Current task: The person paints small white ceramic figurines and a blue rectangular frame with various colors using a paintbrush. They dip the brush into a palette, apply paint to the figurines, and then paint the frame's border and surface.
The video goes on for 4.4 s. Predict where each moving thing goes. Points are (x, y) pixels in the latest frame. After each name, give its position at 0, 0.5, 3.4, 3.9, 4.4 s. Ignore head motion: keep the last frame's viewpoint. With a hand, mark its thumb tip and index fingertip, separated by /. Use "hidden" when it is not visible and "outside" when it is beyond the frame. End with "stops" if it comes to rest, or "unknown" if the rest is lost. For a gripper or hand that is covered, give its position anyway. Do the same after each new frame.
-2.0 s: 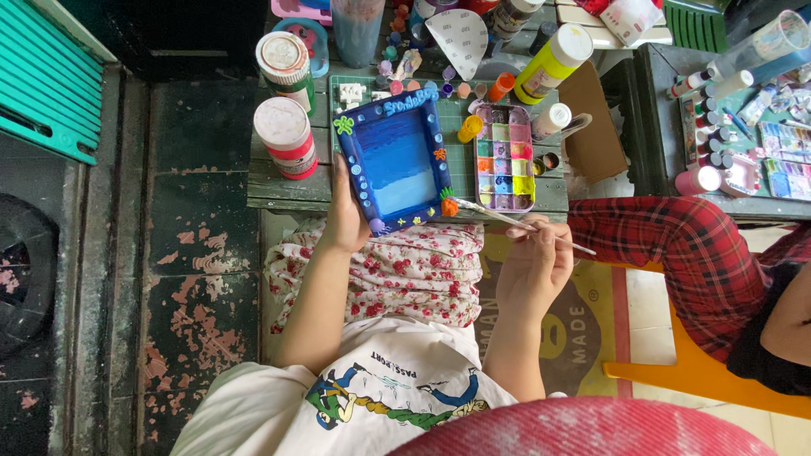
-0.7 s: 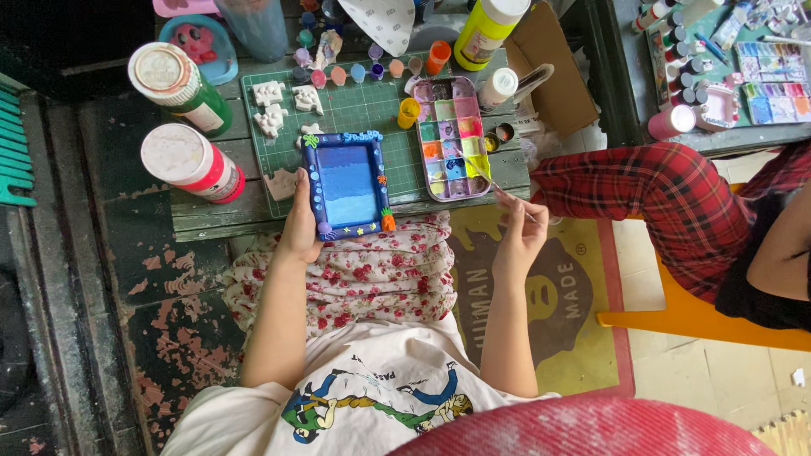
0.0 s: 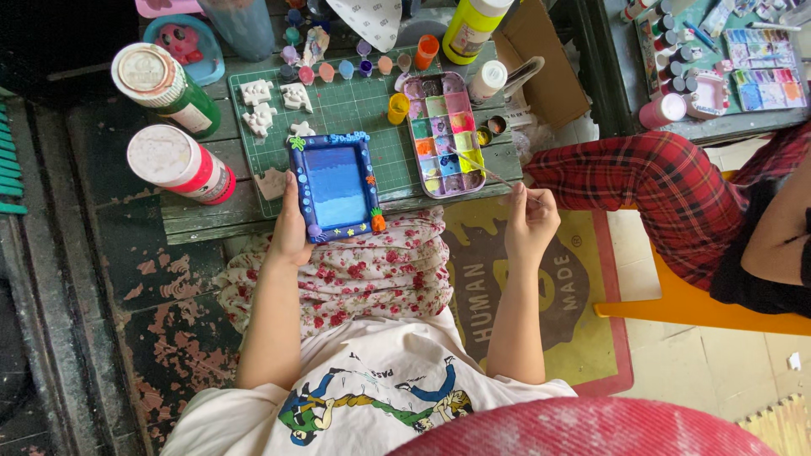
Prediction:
blue decorated rectangular frame: (335, 186) (334, 189) (352, 163) stops
left hand: (286, 173)/(329, 167) (283, 178)/(324, 172) (319, 220)/(271, 158) (312, 220)/(270, 158) (176, 20)/outside
right hand: (520, 187)/(518, 196) (512, 182)/(513, 179) unknown

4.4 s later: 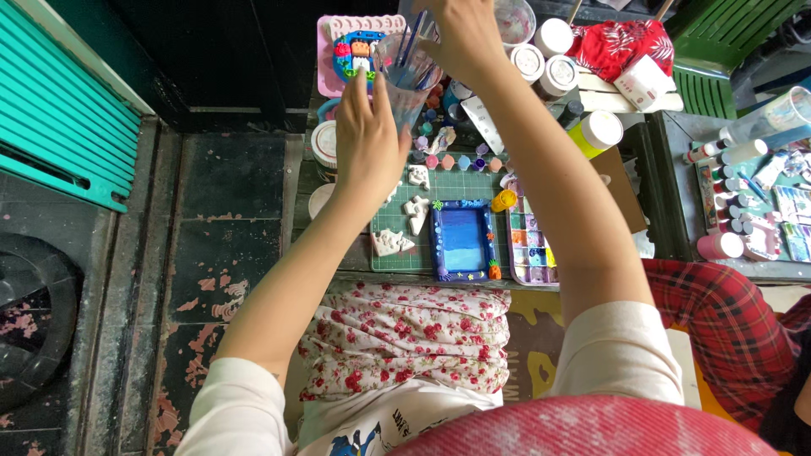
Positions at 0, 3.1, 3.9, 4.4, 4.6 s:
blue-handled paintbrush: (413, 35) (450, 27) (543, 117) (592, 170) (609, 220)
left hand: (409, 126)/(375, 71) (408, 139)/(374, 79) (398, 107)/(371, 64) (442, 208)/(438, 193) (448, 196)/(445, 180)
right hand: (426, 47)/(426, 14) outside/(507, 3) (568, 116)/(573, 113) (617, 208)/(607, 210) (614, 248)/(608, 250)

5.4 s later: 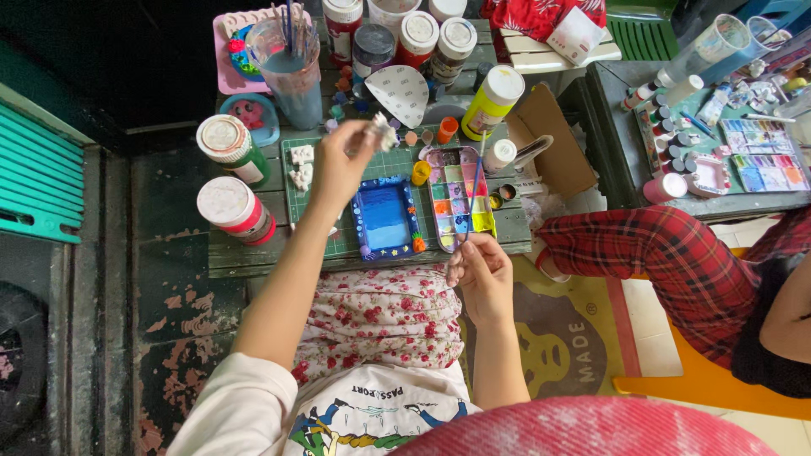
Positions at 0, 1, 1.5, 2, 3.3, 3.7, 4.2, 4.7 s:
blue-handled paintbrush: (474, 193) (369, 295) (370, 304) (482, 264) (471, 240) (476, 243) (477, 259) (342, 255)
crumpled paint-stained tissue: (381, 132) (350, 227) (289, 219) (363, 120) hidden hidden hidden hidden
left hand: (373, 136)/(374, 128) (328, 247)/(334, 236) (281, 235)/(283, 225) (358, 130)/(356, 119) (362, 258)/(364, 279) (359, 248)/(387, 272) (395, 267)/(408, 279) (343, 251)/(369, 255)
right hand: (470, 246)/(461, 240) (394, 327)/(386, 329) (393, 327)/(385, 323) (493, 292)/(481, 284) (481, 249)/(476, 234) (485, 253)/(482, 246) (480, 262)/(481, 259) (383, 289)/(379, 278)

